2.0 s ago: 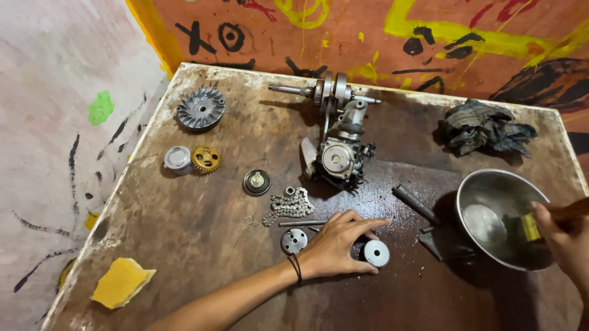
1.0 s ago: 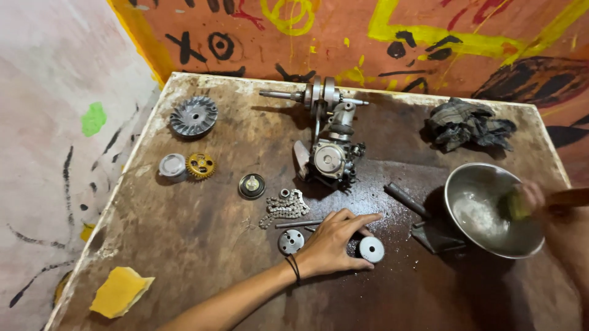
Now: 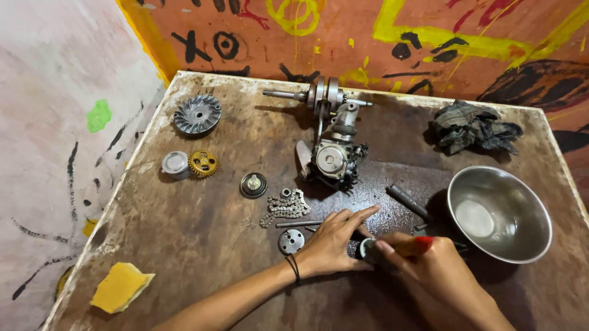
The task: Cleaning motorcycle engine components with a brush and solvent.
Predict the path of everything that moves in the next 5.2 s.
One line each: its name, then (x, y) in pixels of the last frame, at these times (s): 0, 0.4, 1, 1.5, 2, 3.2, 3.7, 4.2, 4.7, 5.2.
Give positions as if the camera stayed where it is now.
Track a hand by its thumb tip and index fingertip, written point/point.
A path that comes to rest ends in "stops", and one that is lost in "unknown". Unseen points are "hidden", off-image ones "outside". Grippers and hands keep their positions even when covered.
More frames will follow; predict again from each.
yellow-handled brush with red tip: (403, 251) (395, 257) (394, 245) (392, 257) (391, 259) (398, 256) (397, 243) (399, 240) (395, 251) (389, 261)
right hand: (381, 249)/(381, 241) (375, 257)/(374, 252) (376, 255)/(372, 246) (373, 256)/(370, 250) (377, 254)/(376, 245) (382, 253)/(380, 241) (377, 247)/(376, 235) (379, 252)/(376, 242) (375, 261)/(370, 250) (375, 253)/(373, 246)

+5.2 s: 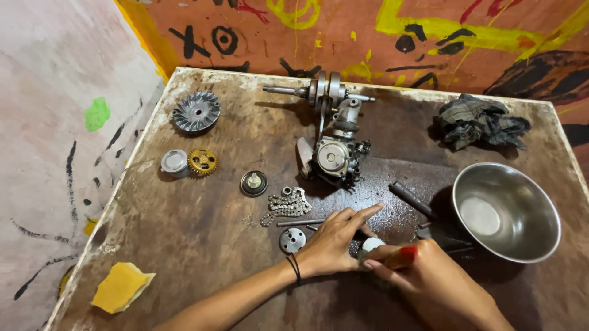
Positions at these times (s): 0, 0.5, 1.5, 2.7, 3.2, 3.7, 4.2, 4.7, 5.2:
yellow-handled brush with red tip: (391, 262) (403, 242) (395, 252) (400, 244) (392, 257) (397, 248) (400, 241) (395, 251) (398, 254)
right hand: (376, 254)/(375, 246) (385, 242)/(382, 235) (375, 258)/(373, 248) (378, 255)/(377, 246) (378, 252)/(377, 242) (380, 251)/(377, 239) (377, 253)/(377, 244) (376, 254)/(373, 245) (382, 251)/(381, 238)

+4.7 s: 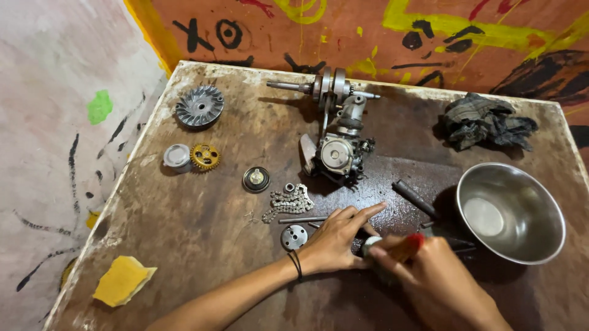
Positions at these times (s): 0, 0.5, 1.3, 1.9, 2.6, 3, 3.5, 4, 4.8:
yellow-handled brush with red tip: (399, 250) (402, 253) (410, 233) (406, 238) (397, 259) (399, 251) (398, 257) (407, 239) (403, 241)
right hand: (379, 253)/(376, 244) (385, 249)/(384, 237) (389, 239)/(388, 229) (384, 243)/(383, 232) (378, 252)/(383, 245) (381, 258)/(378, 248) (382, 251)/(379, 241) (385, 243)/(385, 233) (380, 253)/(378, 243)

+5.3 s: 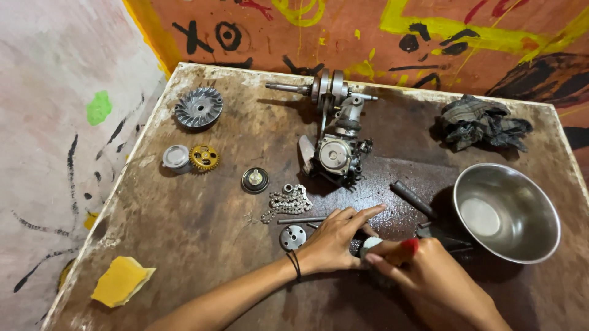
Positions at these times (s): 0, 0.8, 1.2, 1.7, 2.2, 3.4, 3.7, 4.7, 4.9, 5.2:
yellow-handled brush with red tip: (394, 256) (397, 249) (397, 258) (402, 244) (395, 251) (411, 248) (417, 247) (423, 245) (424, 246) (417, 253)
left hand: (369, 267)/(383, 204) (372, 269)/(384, 204) (373, 270)/(383, 205) (373, 271)/(384, 207) (366, 272)/(388, 212) (367, 259)/(383, 231) (371, 255)/(379, 233) (372, 250)/(379, 234) (371, 255)/(375, 234) (368, 251)/(373, 237)
right hand: (376, 255)/(377, 248) (379, 249)/(379, 238) (376, 257)/(373, 251) (380, 248)/(380, 238) (374, 255)/(372, 236) (385, 266)/(381, 254) (377, 291)/(373, 276) (405, 252)/(398, 243) (411, 256)/(406, 246) (437, 261)/(431, 252)

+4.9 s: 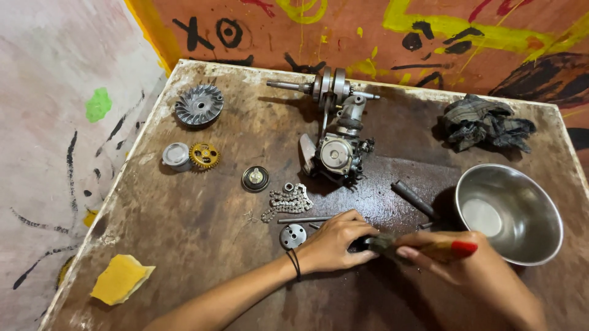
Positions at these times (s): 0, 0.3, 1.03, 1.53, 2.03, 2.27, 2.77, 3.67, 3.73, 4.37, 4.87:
yellow-handled brush with red tip: (425, 248) (418, 254) (435, 258) (423, 251) (426, 252) (425, 256) (430, 250) (441, 254) (432, 250) (449, 252) (440, 262)
small silver steel gear: (370, 242) (365, 242) (363, 238) (366, 237) (375, 238) (366, 234) (376, 238) (364, 231) (364, 231) stops
left hand: (372, 256)/(377, 235) (369, 252)/(375, 238) (368, 247)/(375, 228) (366, 248)/(372, 228) (370, 250)/(383, 206) (366, 248)/(382, 204) (369, 249)/(382, 209) (371, 247)/(375, 205) (370, 248)/(375, 206) stops
right hand: (412, 258)/(408, 248) (438, 263)/(432, 253) (436, 294)/(431, 284) (434, 294)/(428, 283) (401, 256)/(393, 241) (381, 251)/(373, 235) (411, 260)/(403, 248) (402, 254)/(392, 236) (408, 255)/(398, 236) (414, 254)/(405, 233) (416, 262)/(406, 247)

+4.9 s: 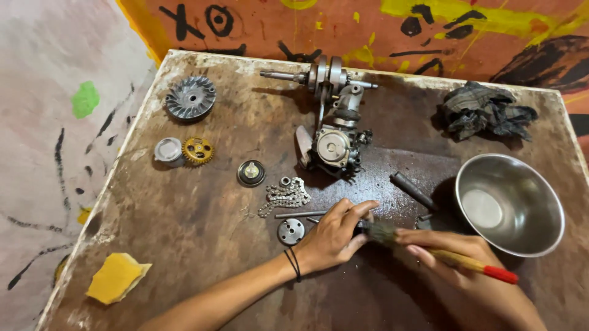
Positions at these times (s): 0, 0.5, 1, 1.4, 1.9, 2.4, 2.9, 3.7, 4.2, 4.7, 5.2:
yellow-handled brush with red tip: (440, 254) (457, 246) (442, 242) (456, 248) (444, 246) (449, 250) (483, 255) (464, 259) (464, 266) (451, 253) (454, 251)
small silver steel gear: (365, 227) (367, 227) (370, 229) (370, 233) (371, 233) (372, 234) (379, 212) (373, 230) (372, 225) stops
left hand: (366, 240)/(377, 201) (367, 240)/(377, 203) (373, 244)/(379, 209) (372, 247)/(381, 210) (369, 248)/(381, 210) (369, 249)/(374, 227) (373, 225)/(385, 202) (367, 241)/(376, 220) (367, 236)/(375, 215) stops
right hand: (416, 253)/(406, 239) (426, 239)/(415, 231) (423, 239)/(417, 231) (430, 240)/(419, 230) (425, 241)/(412, 233) (424, 242)/(412, 234) (442, 226)/(427, 218) (433, 227)/(413, 228) (428, 227)/(410, 224) (417, 231)/(405, 235) (421, 225)/(407, 231)

